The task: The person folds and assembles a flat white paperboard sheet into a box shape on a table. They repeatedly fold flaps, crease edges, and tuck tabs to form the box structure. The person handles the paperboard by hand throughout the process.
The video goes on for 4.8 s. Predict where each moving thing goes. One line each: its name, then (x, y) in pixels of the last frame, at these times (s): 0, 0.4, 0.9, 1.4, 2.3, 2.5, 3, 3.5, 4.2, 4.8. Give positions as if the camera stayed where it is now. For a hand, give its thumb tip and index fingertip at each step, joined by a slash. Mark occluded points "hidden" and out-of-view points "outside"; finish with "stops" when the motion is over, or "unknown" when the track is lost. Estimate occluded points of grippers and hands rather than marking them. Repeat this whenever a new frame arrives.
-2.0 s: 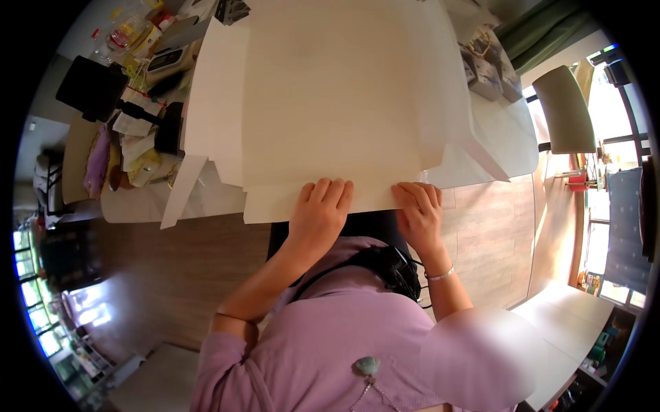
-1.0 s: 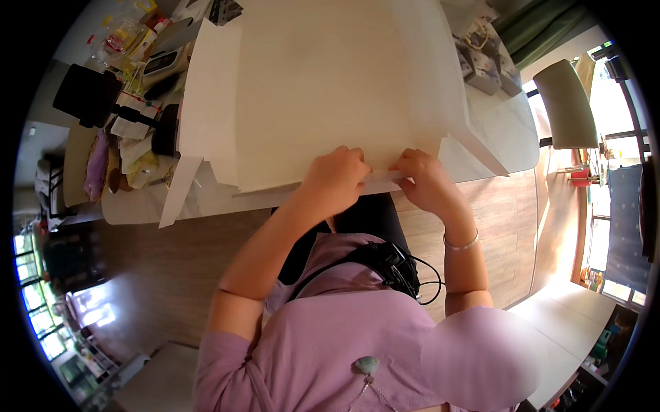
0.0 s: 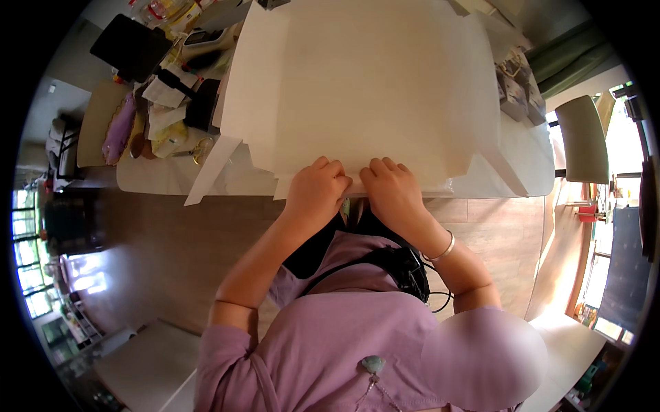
white paperboard box blank: (363, 88) (361, 90) (361, 87) (359, 82) (342, 91) (339, 92) (343, 94) (349, 90) stops
left hand: (336, 194)/(347, 185) (338, 191)/(345, 180) (337, 176)/(340, 158) (299, 184)/(296, 171) (274, 199)/(290, 176) (271, 199)/(290, 171) (277, 194)/(285, 179) (271, 177)/(269, 166) (275, 163)/(250, 134) (272, 180)/(264, 162)
right hand: (373, 186)/(371, 183) (379, 187)/(376, 182) (375, 178)/(378, 164) (336, 182)/(341, 174) (387, 204)/(382, 199) (390, 198)/(382, 191) (428, 207)/(417, 185) (436, 190)/(435, 174) (431, 166)/(437, 152) (454, 183)/(456, 175)

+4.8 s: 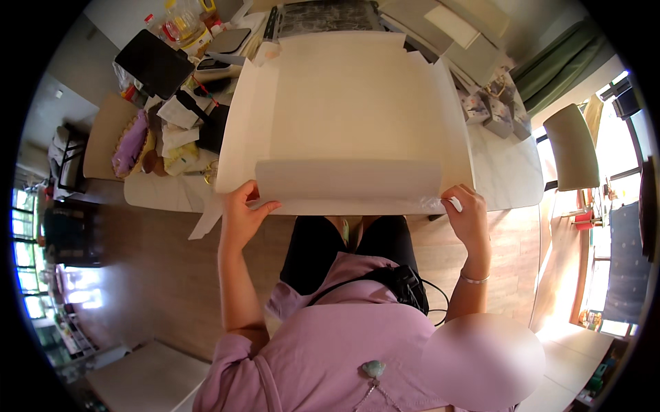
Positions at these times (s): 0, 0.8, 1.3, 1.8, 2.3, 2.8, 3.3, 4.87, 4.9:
white paperboard box blank: (348, 119) (347, 112) (345, 114) (350, 125) (351, 130) (355, 128) (354, 128) (368, 121) (369, 120)
left hand: (279, 202)/(271, 185) (310, 198)/(293, 168) (313, 213)/(306, 197) (340, 238)/(341, 229) (335, 247)/(343, 239) (312, 242)/(290, 213) (252, 245)/(240, 211) (297, 143)/(285, 146) (297, 143)/(286, 147)
right hand: (446, 200)/(448, 192) (448, 177)/(462, 148) (404, 195)/(403, 177) (393, 227)/(389, 222) (401, 231)/(402, 228) (418, 235)/(424, 221) (415, 240)/(421, 230) (295, 103)/(306, 113) (295, 105)/(306, 116)

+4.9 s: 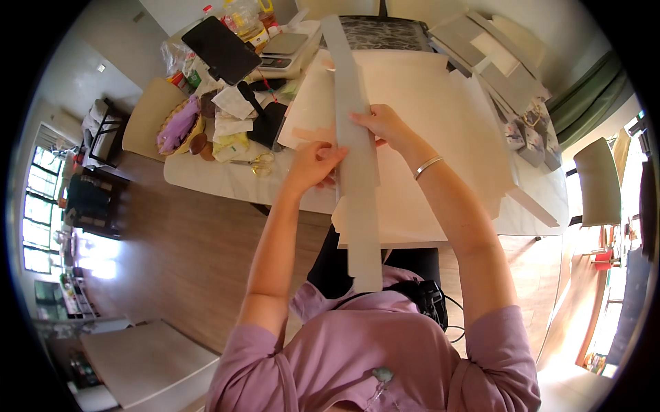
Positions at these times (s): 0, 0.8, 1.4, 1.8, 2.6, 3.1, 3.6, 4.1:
white paperboard box blank: (415, 136) (401, 134) stops
left hand: (347, 148)/(334, 151) (327, 153)/(329, 153) (344, 161)/(336, 144) (342, 164)/(334, 146) (346, 165)/(330, 141) (346, 169)/(332, 139) (350, 164)/(336, 137) (350, 171)/(336, 137)
right hand: (348, 112)/(356, 124) (333, 125)/(342, 133) (333, 120)/(336, 124) (334, 97)/(338, 102) (333, 93)/(338, 98) (331, 111)/(336, 117) (334, 120)/(340, 129) (338, 137)/(341, 148)

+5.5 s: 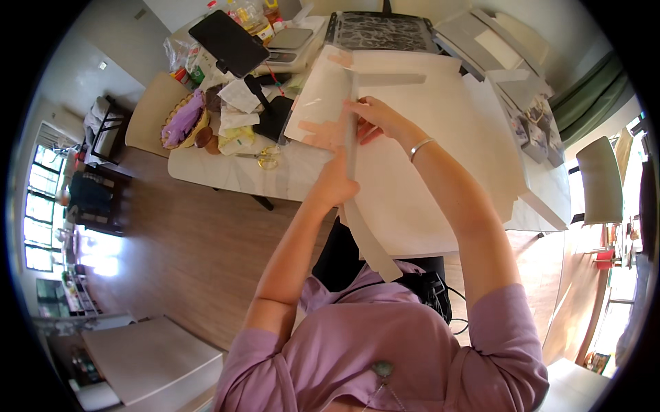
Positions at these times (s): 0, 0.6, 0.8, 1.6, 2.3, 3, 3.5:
left hand: (352, 182)/(345, 154) (360, 182)/(345, 156) (358, 183)/(344, 158) (364, 181)/(366, 138) (364, 180)/(368, 164) (370, 174)/(368, 165) (375, 176)/(371, 166)
right hand: (346, 107)/(353, 111) (339, 107)/(352, 107) (357, 150)/(368, 147) (397, 206)/(379, 197) (381, 233)/(382, 227) (399, 231)/(406, 230) (377, 210)/(390, 196)

